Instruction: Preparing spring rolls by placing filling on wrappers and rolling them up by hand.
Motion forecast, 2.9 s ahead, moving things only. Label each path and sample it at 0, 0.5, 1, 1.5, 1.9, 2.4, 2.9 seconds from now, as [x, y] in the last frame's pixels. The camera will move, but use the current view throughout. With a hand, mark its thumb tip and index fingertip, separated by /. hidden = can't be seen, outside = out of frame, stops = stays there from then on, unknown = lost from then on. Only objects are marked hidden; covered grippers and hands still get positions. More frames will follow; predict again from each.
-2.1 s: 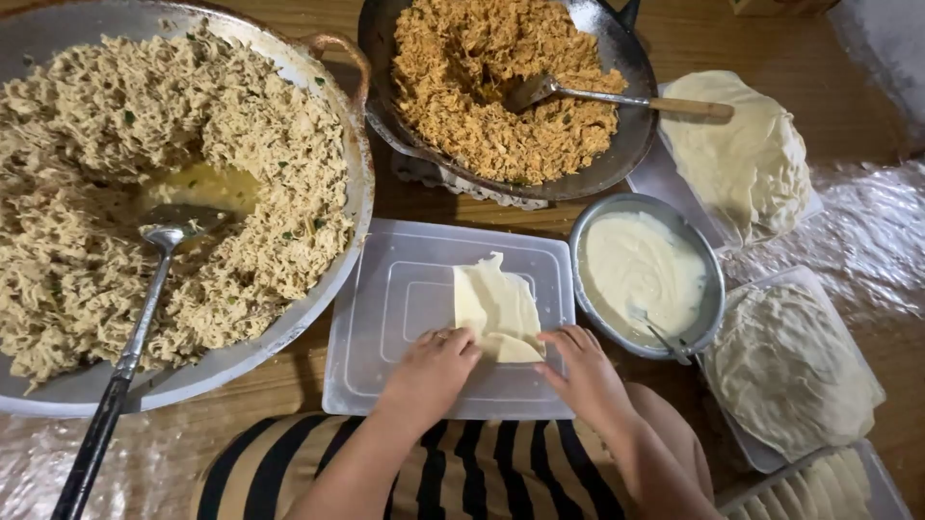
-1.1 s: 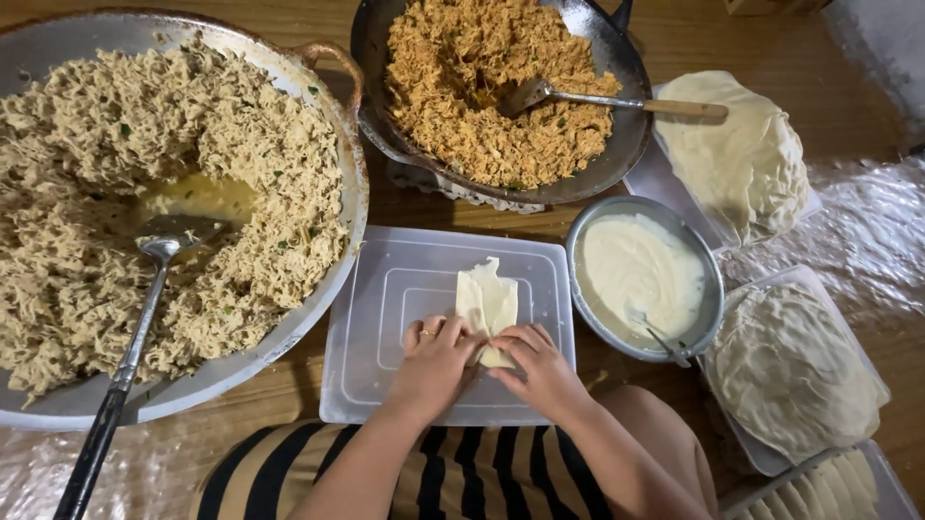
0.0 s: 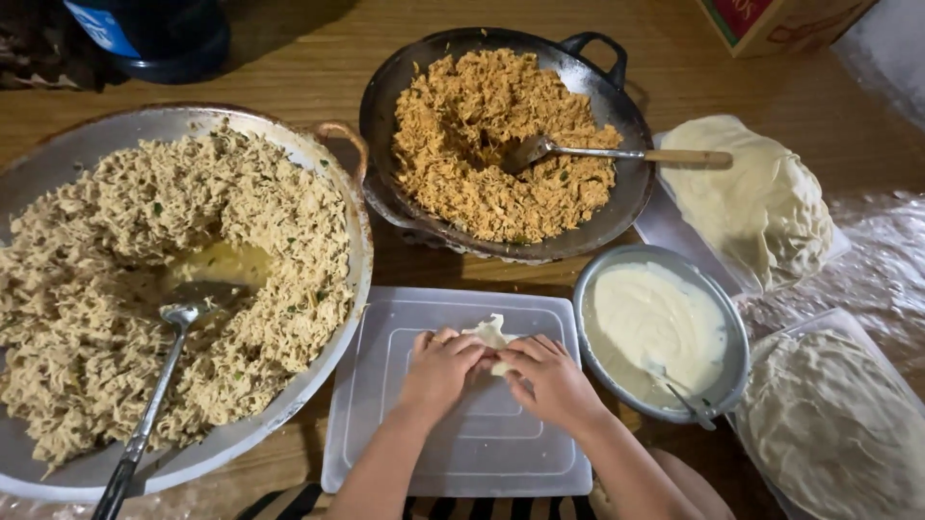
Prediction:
thin pale spring roll wrapper: [493, 344] [500, 338] [498, 319] [574, 415] [703, 517] outside outside
left hand: [482, 362]/[482, 352] [475, 325]/[467, 326] [479, 321]/[488, 296] [499, 359]/[599, 383] [585, 491]/[693, 447] outside/[842, 497] [469, 429]/[470, 446]
right hand: [510, 376]/[501, 356] [520, 336]/[514, 327] [510, 335]/[510, 305] [627, 424]/[613, 352] outside/[684, 503] outside/[826, 483] outside

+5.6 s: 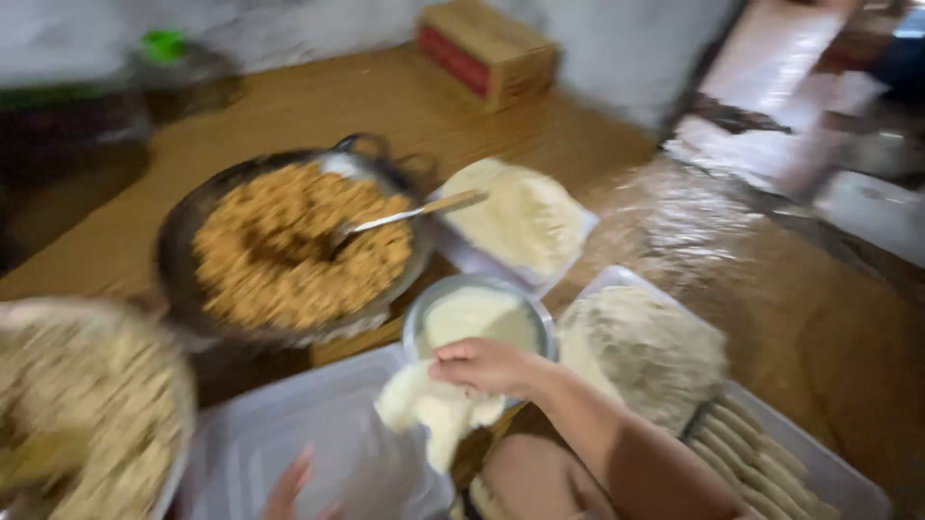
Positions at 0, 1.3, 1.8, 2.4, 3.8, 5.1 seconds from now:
thin pale spring roll wrapper: [437, 407] [325, 481] [345, 475] stops
small metal spoon: [500, 383] [500, 383] [500, 383] [500, 383] [500, 383] [489, 352]
pinch of orange shredded filling: hidden hidden hidden [343, 284] [350, 486] [337, 491]
left hand: [353, 498]/[320, 444] outside [219, 474]/[213, 456] [217, 468]/[216, 451] [314, 503]/[308, 490] [283, 479]/[280, 474]
right hand: [439, 370]/[446, 379] [346, 516]/[328, 498] [382, 272]/[387, 254] [322, 293]/[330, 277] [333, 485]/[331, 478] [495, 359]/[503, 361]

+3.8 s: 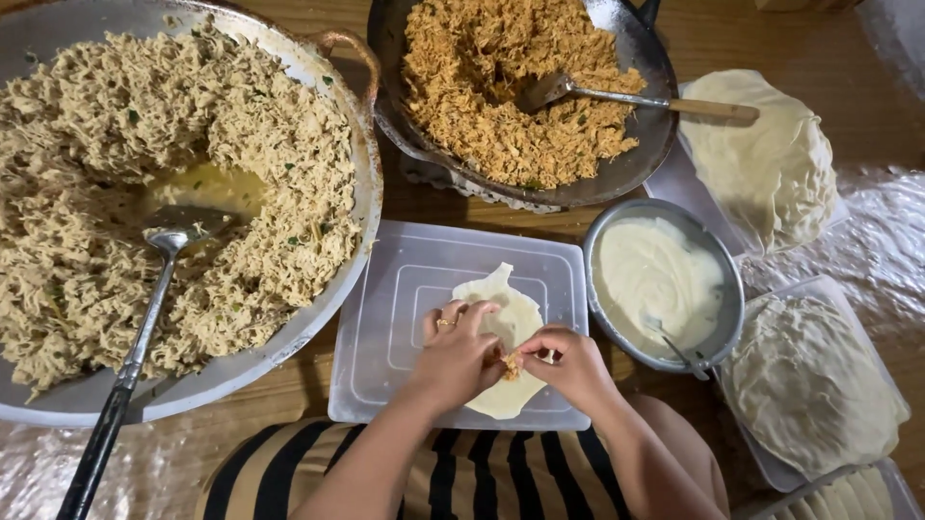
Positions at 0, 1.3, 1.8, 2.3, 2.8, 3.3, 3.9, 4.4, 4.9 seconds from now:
thin pale spring roll wrapper: [499, 347] [499, 347] [499, 347] [499, 347] [499, 347] [488, 337] [493, 322] [489, 327] [506, 330]
small metal spoon: [676, 348] [708, 314] [640, 330] [628, 313] [595, 325] [648, 329] [656, 347] stops
left hand: [500, 369]/[494, 353] [466, 328]/[460, 321] [461, 322]/[454, 317] [454, 327]/[448, 320] [452, 393]/[443, 384] [469, 401]/[462, 392] [462, 342]/[458, 343] [421, 366]/[423, 363] [487, 392]/[489, 357]
right hand: [523, 362]/[522, 355] [715, 322]/[711, 326] [672, 348]/[663, 344] [665, 348]/[656, 341] [636, 377]/[632, 370] [618, 370]/[620, 368] [479, 377]/[476, 349] [473, 384]/[459, 357] [555, 385]/[551, 378]

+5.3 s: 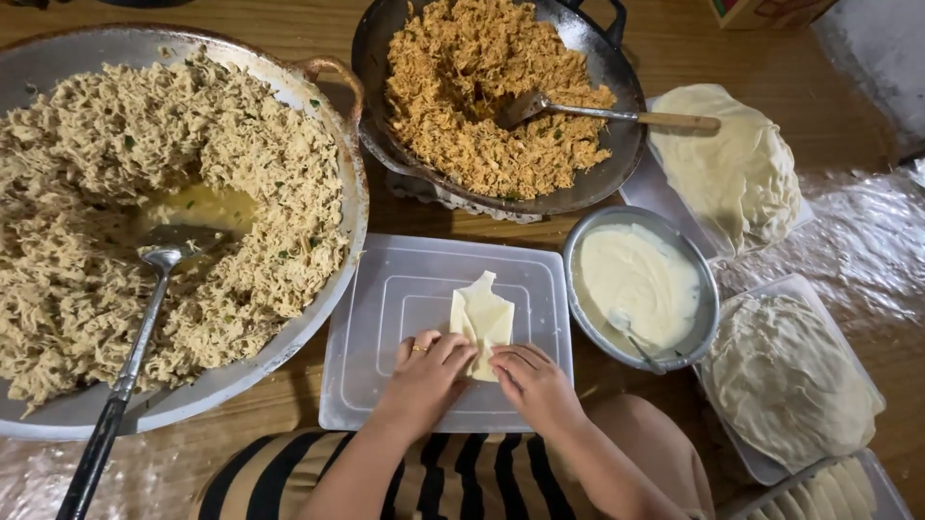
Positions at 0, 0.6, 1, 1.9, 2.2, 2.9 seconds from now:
thin pale spring roll wrapper: [481, 329] [480, 314] [480, 319] [477, 308] [482, 300] [483, 288]
left hand: [461, 386]/[473, 350] [473, 342]/[463, 335] [464, 378]/[466, 340] [462, 337]/[462, 316] [460, 299]/[469, 293] [468, 274]/[471, 269]
right hand: [497, 370]/[493, 362] [494, 355]/[497, 338] [489, 372]/[490, 344] [497, 343]/[492, 325] [506, 307]/[496, 299] [514, 276]/[502, 272]

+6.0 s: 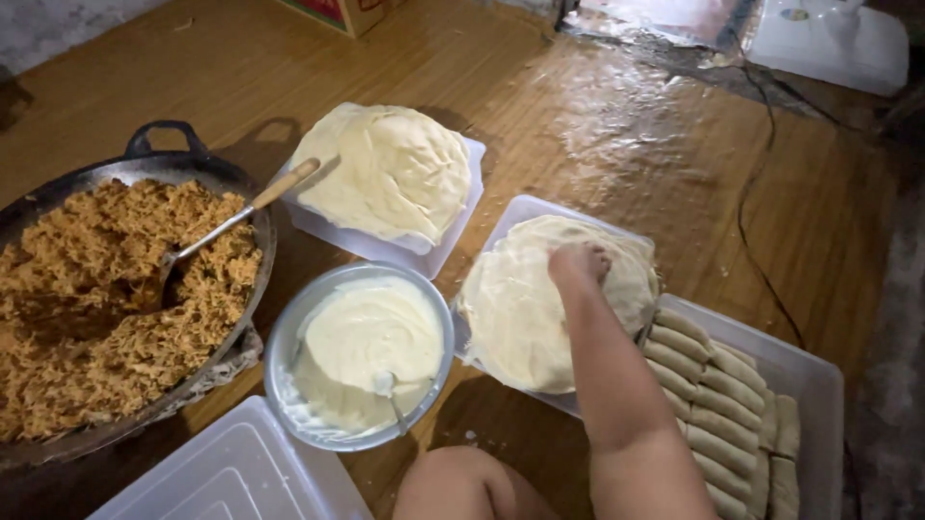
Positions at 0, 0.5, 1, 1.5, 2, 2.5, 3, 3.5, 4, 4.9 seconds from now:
thin pale spring roll wrapper: [542, 300] [539, 289] [331, 358] outside outside outside stops
pinch of orange shredded filling: hidden hidden hidden hidden hidden hidden [29, 404] [35, 437] outside outside
right hand: [567, 239]/[596, 240] [545, 218]/[546, 222] [286, 340]/[294, 345] outside outside [115, 491]/[104, 486] [30, 408]/[39, 399] [46, 434]/[41, 416] outside outside

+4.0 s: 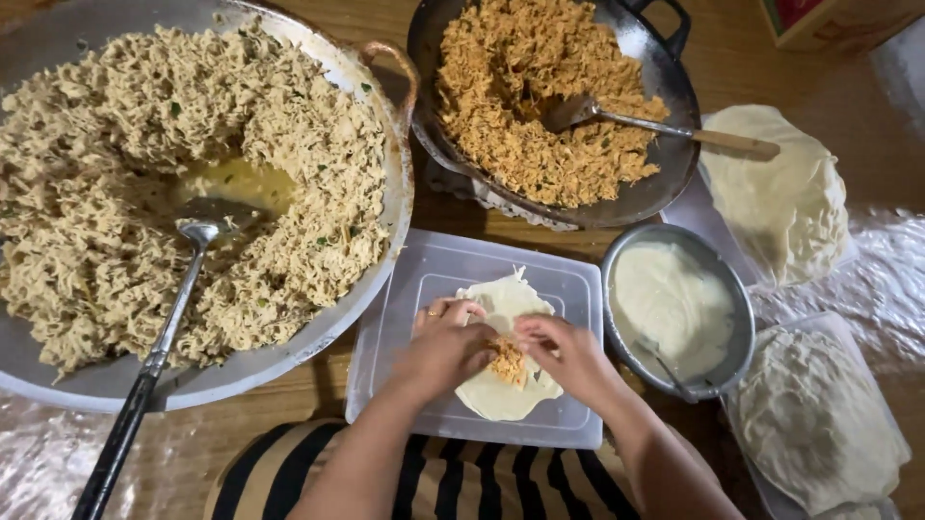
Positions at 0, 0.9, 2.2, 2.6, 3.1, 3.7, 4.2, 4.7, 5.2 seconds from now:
small metal spoon: [668, 370] [668, 370] [662, 357] [665, 356] [544, 373] [697, 372] stops
left hand: [489, 356]/[492, 339] [510, 367]/[508, 355] [476, 331]/[469, 313] [466, 327]/[453, 314] [447, 350]/[441, 339] [477, 401]/[466, 396] [474, 340]/[472, 339] [458, 350]/[449, 354] [468, 356]/[464, 343]
right hand: [524, 346]/[519, 329] [545, 376]/[541, 361] [683, 371]/[669, 366] [687, 383]/[682, 377] [585, 396]/[573, 386] [590, 399]/[579, 386] [535, 370]/[530, 361] [486, 384]/[490, 357] [560, 403]/[559, 378]

